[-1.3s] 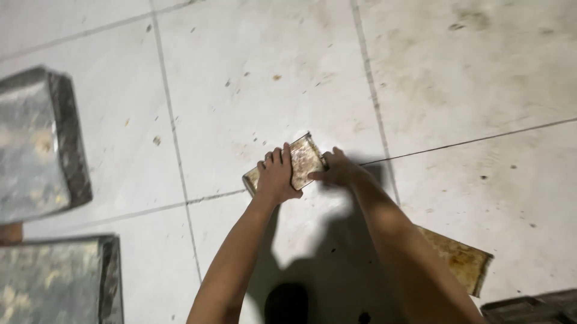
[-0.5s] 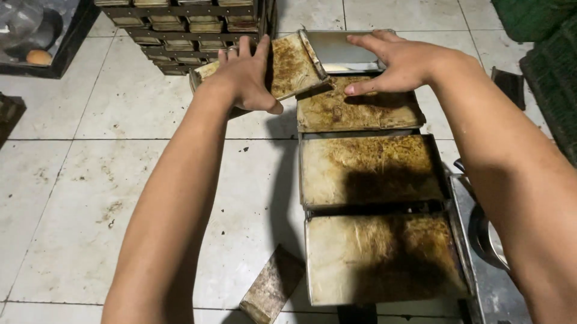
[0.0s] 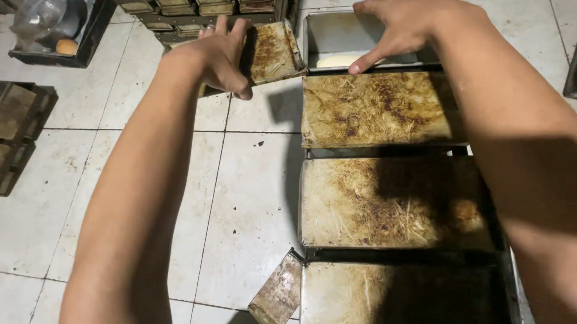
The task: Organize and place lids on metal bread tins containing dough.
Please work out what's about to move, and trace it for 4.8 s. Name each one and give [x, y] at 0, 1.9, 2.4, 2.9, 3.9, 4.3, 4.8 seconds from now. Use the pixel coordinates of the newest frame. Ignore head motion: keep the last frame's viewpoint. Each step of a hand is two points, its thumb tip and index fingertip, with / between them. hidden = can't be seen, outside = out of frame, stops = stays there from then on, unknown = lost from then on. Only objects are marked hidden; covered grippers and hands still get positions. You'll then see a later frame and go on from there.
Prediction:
pale stained metal tin lid: [239, 58] [214, 300] [220, 298] stops
golden-brown metal tin lid: [278, 291] [278, 291] [276, 298] [181, 148] [222, 55] [230, 53] [231, 51]
left hand: [236, 102]/[244, 19] [254, 282]/[204, 269] [297, 319]/[270, 270] [205, 188]/[169, 104] [221, 107]/[242, 26] [224, 110]/[256, 18] [234, 110]/[256, 19]

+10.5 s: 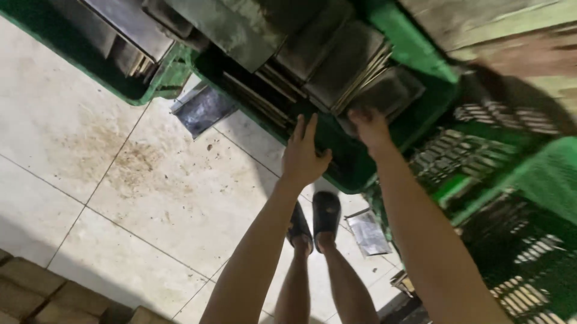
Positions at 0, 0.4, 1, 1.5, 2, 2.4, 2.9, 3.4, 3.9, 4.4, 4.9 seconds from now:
stack of metal tin lids: [349, 67] [354, 94] [357, 102] [295, 155] outside outside outside outside outside outside outside
left hand: [328, 153]/[314, 116] [332, 155]/[320, 127] [305, 131]/[297, 127] [280, 140]/[276, 154] outside outside outside outside outside outside outside
right hand: [350, 111]/[360, 110] [350, 114]/[361, 118] [357, 113]/[370, 116] [320, 169]/[319, 152] [242, 314]/[230, 304] outside outside outside outside outside outside

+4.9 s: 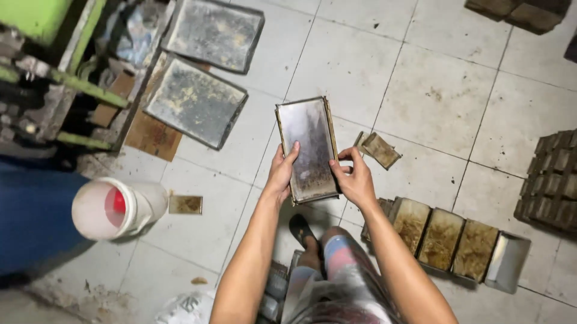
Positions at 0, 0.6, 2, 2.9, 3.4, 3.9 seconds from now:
stack of metal tin lids: [309, 150] [339, 105] [352, 150] [347, 154] stops
yellowed metal tin lid with dark underside: hidden hidden hidden [400, 174] [424, 199] [446, 186]
left hand: [297, 142]/[296, 141] [332, 87]/[327, 92] [358, 140]/[355, 141] [402, 147]/[401, 168] [440, 179]/[433, 209] [423, 186]/[467, 202]
right hand: [332, 162]/[341, 158] [357, 125]/[358, 128] [351, 161]/[351, 162] [390, 189]/[392, 191] [418, 224]/[426, 230] [429, 238]/[461, 251]

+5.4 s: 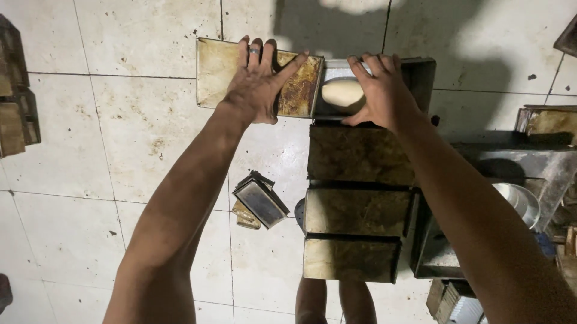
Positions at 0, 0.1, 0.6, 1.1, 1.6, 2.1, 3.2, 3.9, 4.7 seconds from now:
yellowed metal tin lid with dark underside: [259, 78] [259, 80] [265, 98] [266, 93] [258, 69] [274, 92] [248, 79] [258, 85] [258, 99]
left hand: [270, 127]/[306, 50] [275, 128]/[310, 52] [297, 129]/[310, 65] [288, 131]/[313, 60] [263, 112]/[315, 55] [287, 129]/[328, 73] [249, 92]/[301, 71] [262, 95]/[315, 79] [280, 123]/[317, 85]
right hand: [346, 125]/[351, 57] [346, 126]/[350, 57] [340, 122]/[346, 57] [345, 129]/[350, 52] [344, 133]/[344, 59] [341, 135]/[342, 59] [347, 138]/[342, 67] [340, 146]/[342, 66] [340, 149]/[342, 69]

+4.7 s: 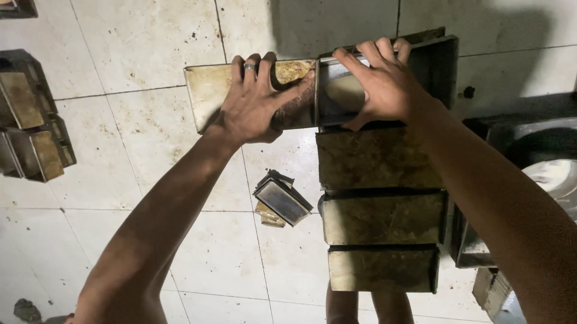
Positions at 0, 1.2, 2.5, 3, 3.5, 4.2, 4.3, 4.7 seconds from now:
yellowed metal tin lid with dark underside: [252, 96] [261, 97] [255, 225] [282, 221] stops
brown-speckled metal tin lid: hidden hidden [245, 227] [237, 236] [249, 227] [371, 72] [370, 71] [357, 62]
left hand: [279, 120]/[313, 73] [295, 134]/[314, 69] [231, 234]/[193, 263] [254, 220]/[217, 251] [251, 224]/[225, 226] [373, 130]/[313, 33] [378, 123]/[385, 0] [411, 45]/[391, 5]
right hand: [345, 141]/[340, 52] [323, 90]/[345, 64] unknown

